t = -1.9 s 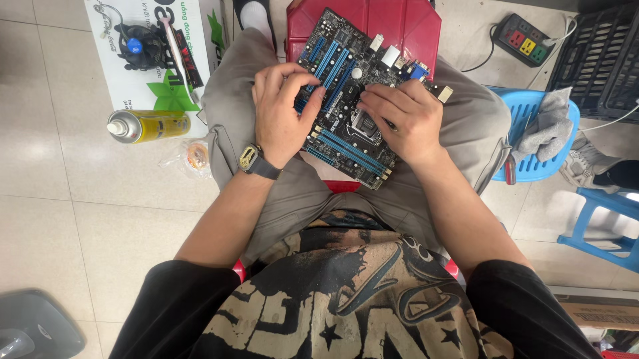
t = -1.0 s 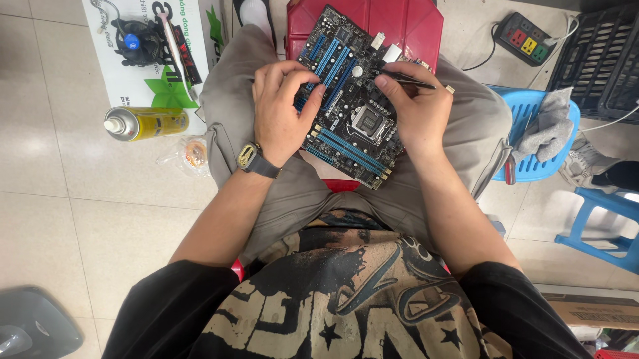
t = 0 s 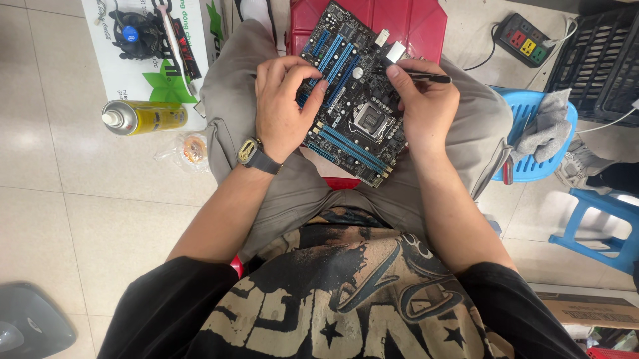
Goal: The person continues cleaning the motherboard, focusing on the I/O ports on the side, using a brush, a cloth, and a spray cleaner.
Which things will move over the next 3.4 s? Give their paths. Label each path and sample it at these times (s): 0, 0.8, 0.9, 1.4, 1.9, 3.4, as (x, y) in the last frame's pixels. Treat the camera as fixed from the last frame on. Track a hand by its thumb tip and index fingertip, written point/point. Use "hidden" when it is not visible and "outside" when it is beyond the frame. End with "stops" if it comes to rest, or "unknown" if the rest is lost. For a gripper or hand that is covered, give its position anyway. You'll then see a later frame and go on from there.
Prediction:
silver coin cell battery: (357, 73) hidden hidden hidden hidden (333, 134)
black tweezers: (417, 76) (415, 76) (417, 84) hidden hidden (393, 151)
left hand: (323, 81)/(318, 77) (321, 81)/(318, 77) (321, 81)/(317, 76) (320, 81)/(316, 76) (326, 86)/(325, 67) (336, 138)/(348, 121)
right hand: (391, 68)/(398, 67) (388, 66)/(394, 69) (387, 72)/(393, 72) (349, 93)/(343, 88) (349, 94)/(349, 90) (389, 145)/(384, 139)

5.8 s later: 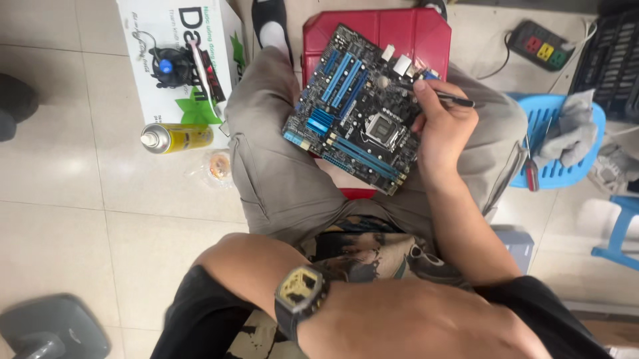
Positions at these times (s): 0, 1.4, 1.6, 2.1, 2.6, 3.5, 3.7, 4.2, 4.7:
black tweezers: (441, 96) (592, 91) (580, 127) (517, 159) (535, 179) (628, 277) (586, 302) hidden hidden
gray cloth: (569, 133) (569, 133) (569, 133) (569, 133) (582, 127) (547, 281) (516, 319) hidden hidden
red plastic chair: (357, 194) (357, 194) (357, 194) (357, 194) (357, 194) (357, 194) (357, 194) (347, 192) (343, 208)
left hand: (381, 269)/(399, 277) (272, 168)/(282, 164) (275, 145)/(263, 129) (277, 140)/(265, 120) (279, 141)/(267, 121) (488, 291)/(460, 275) (475, 302)/(466, 279) (245, 251)/(244, 244) (240, 262)/(240, 245)
right hand: (419, 80)/(423, 84) (577, 72)/(575, 82) (604, 122)/(589, 131) (513, 163)/(512, 160) (562, 150)/(561, 153) (597, 276)/(591, 266) (559, 291)/(545, 278) (476, 252)/(475, 258) (470, 266)/(473, 258)

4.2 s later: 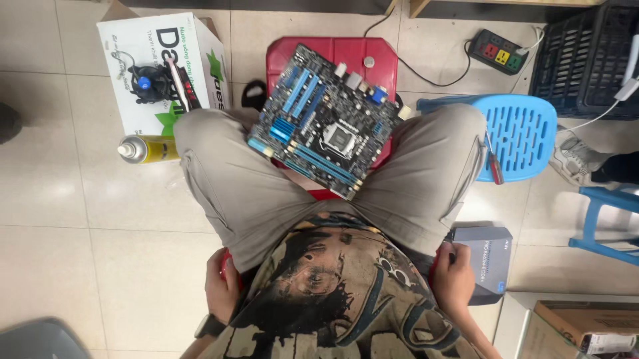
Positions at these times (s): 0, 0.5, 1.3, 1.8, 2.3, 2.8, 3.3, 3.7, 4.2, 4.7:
black tweezers: hidden hidden hidden hidden hidden hidden hidden (437, 291) (437, 247) (428, 232)
gray cloth: hidden hidden hidden hidden hidden (461, 269) outside outside outside outside
yellow spray can: (150, 150) (150, 150) (150, 150) (150, 150) (150, 150) (146, 155) (161, 261) (321, 270) (330, 246) (329, 240)
red plastic chair: (324, 196) (322, 212) (328, 217) stops
left hand: (226, 257)/(226, 251) (221, 268)/(222, 252) (225, 271)/(227, 257) (221, 258)/(221, 248) (148, 173)/(69, 173) (164, 153)/(115, 146) (194, 267)/(98, 255) (347, 279)/(317, 267) (355, 248)/(350, 238) (352, 241)/(352, 232)
right hand: (448, 247)/(449, 253) (448, 262)/(451, 255) (448, 251)/(447, 251) (447, 249)/(445, 250) (458, 243)/(459, 236) (483, 220)/(486, 210) (416, 256)/(415, 242) (375, 281)/(370, 254) (369, 246)/(363, 222) (361, 234)/(363, 212)

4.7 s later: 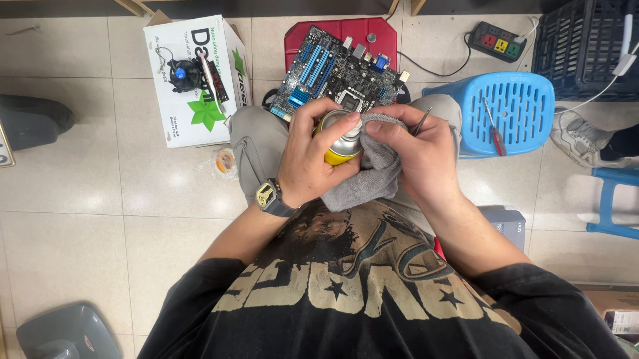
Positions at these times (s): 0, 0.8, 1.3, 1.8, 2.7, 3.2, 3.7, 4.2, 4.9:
black tweezers: (420, 122) hidden hidden hidden hidden hidden (410, 164) (405, 179) (398, 186)
gray cloth: (371, 166) (374, 164) (460, 130) (480, 134) (490, 177) (441, 144) (407, 139) (399, 151) (398, 161)
yellow spray can: (340, 139) (298, 117) (166, 115) (182, 115) stops
left hand: (359, 145)/(358, 113) (317, 126)/(280, 85) (175, 109)/(130, 106) (171, 94)/(131, 103) (375, 34)/(365, 28) (408, 84)/(404, 83) (396, 124)/(411, 112) (383, 137)/(397, 122) (379, 145)/(395, 138)
right hand: (366, 127)/(367, 115) (389, 116)/(381, 102) (500, 89)/(495, 89) (524, 95)/(519, 90) (536, 148)/(530, 139) (449, 119)/(456, 107) (410, 139)/(405, 128) (394, 153)/(394, 140) (396, 159)/(394, 146)

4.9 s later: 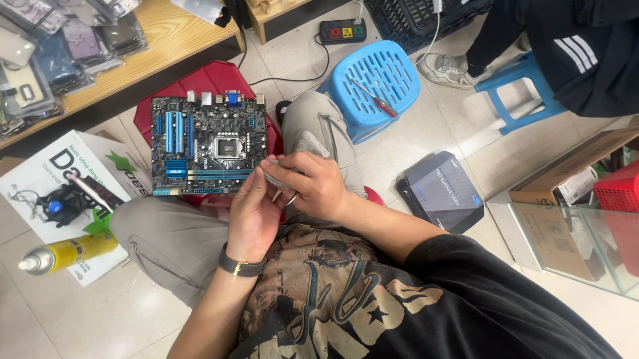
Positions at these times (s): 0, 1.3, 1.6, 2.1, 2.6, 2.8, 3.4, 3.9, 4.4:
black tweezers: (292, 199) (277, 186) (271, 191) (261, 200) hidden hidden hidden hidden hidden
gray cloth: (278, 177) (262, 172) (258, 175) (253, 181) (256, 181) (256, 179) (265, 195) (265, 196) (260, 185)
left hand: (259, 172)/(272, 157) (240, 175)/(249, 159) (234, 182)/(241, 158) (234, 182)/(239, 158) (235, 185)/(245, 188) (236, 186)/(243, 185) (237, 182)/(238, 182) (241, 181)/(240, 182) (235, 179)/(236, 178)
right hand: (274, 177)/(264, 167) (254, 171)/(251, 161) (248, 175)/(243, 166) (244, 182)/(237, 175) (245, 183)/(238, 176) (244, 179)/(238, 170) stops

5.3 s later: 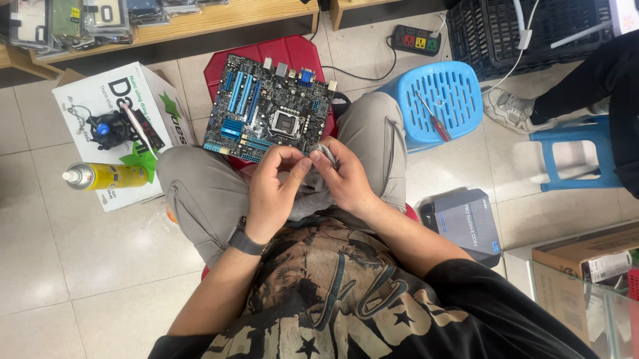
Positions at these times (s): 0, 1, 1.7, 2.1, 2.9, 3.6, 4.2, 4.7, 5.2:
gray cloth: (316, 184) (323, 170) (319, 172) (320, 167) (321, 171) (321, 174) (312, 173) (313, 177) (308, 174)
left hand: (309, 159)/(303, 158) (301, 158)/(300, 156) (294, 153)/(295, 156) (301, 153)/(298, 152) (301, 161)/(298, 159) (302, 161)/(301, 161) (298, 162)/(294, 162) (299, 166)/(294, 168) (288, 156)/(289, 156)
right hand: (317, 151)/(313, 158) (308, 157)/(306, 153) (305, 153)/(302, 151) (309, 149)/(307, 144) (309, 162)/(307, 152) (310, 162)/(308, 152) (304, 159)/(303, 151) (304, 163)/(303, 155) (299, 154)/(297, 147)

